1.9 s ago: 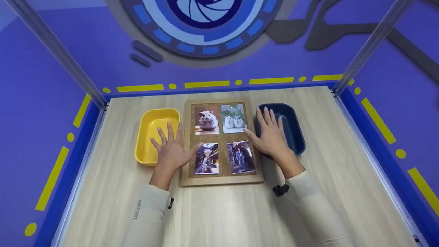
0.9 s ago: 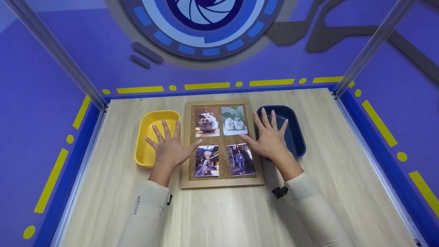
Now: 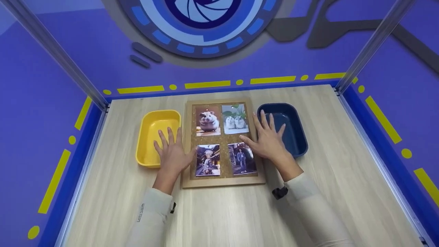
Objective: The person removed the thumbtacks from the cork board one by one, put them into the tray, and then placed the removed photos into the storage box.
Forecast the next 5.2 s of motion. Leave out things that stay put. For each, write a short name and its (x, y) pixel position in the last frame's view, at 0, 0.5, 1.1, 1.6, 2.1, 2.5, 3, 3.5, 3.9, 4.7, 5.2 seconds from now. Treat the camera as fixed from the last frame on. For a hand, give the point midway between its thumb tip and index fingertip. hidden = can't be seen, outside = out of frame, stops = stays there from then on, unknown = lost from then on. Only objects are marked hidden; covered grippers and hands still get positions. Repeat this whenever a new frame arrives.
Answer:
left hand: (191, 140) (211, 145) (230, 153) (233, 146) (228, 133) (230, 130) (230, 125) stops
right hand: (249, 127) (250, 127) (245, 131) (240, 136) (237, 132) (236, 124) (236, 118) (235, 114) (236, 112) stops

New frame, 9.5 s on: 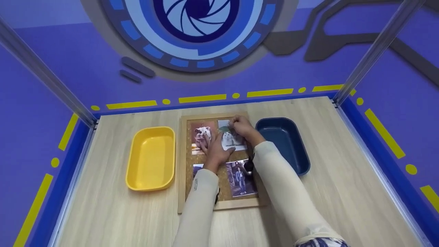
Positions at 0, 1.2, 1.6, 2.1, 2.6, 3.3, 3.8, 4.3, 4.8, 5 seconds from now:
small thumbtack: (230, 123) (261, 131) hidden hidden hidden hidden hidden hidden hidden hidden
right hand: (233, 128) (265, 135) (276, 147) (281, 149) (281, 149) (279, 149) (277, 149) (278, 142) (267, 134) (259, 135)

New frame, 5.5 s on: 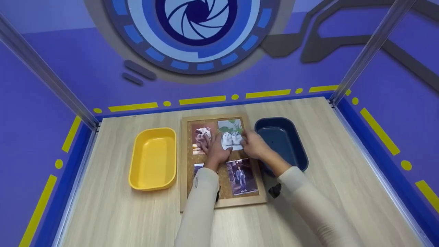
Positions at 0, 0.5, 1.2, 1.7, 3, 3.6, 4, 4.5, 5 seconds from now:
left hand: (230, 142) (226, 144) (222, 147) (196, 161) (141, 175) (144, 174) (145, 175) stops

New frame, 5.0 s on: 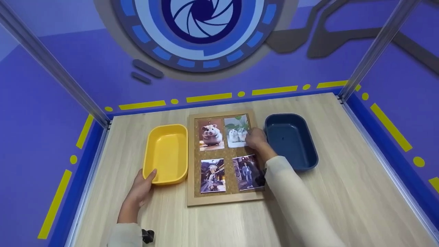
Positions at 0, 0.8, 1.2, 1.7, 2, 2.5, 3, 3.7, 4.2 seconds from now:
photo of two white hamsters: (237, 131) (238, 130) (233, 128) (220, 129) (205, 133) (179, 144) (173, 157) (166, 159) (166, 160)
right hand: (250, 139) (252, 139) (246, 138) (234, 140) (219, 143) (194, 151) (184, 157) (179, 170) (172, 168)

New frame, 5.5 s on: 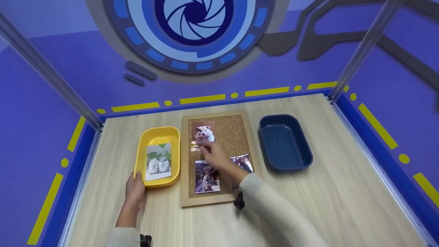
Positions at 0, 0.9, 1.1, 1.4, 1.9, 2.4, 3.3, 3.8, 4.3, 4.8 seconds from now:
left hand: (140, 172) (141, 172) (141, 171) (141, 172) (141, 171) (141, 171) (135, 174) (145, 168) (165, 162) (203, 152)
right hand: (203, 150) (227, 143) (228, 144) (228, 144) (228, 144) (228, 144) (230, 144) (230, 145) (234, 144) (229, 145)

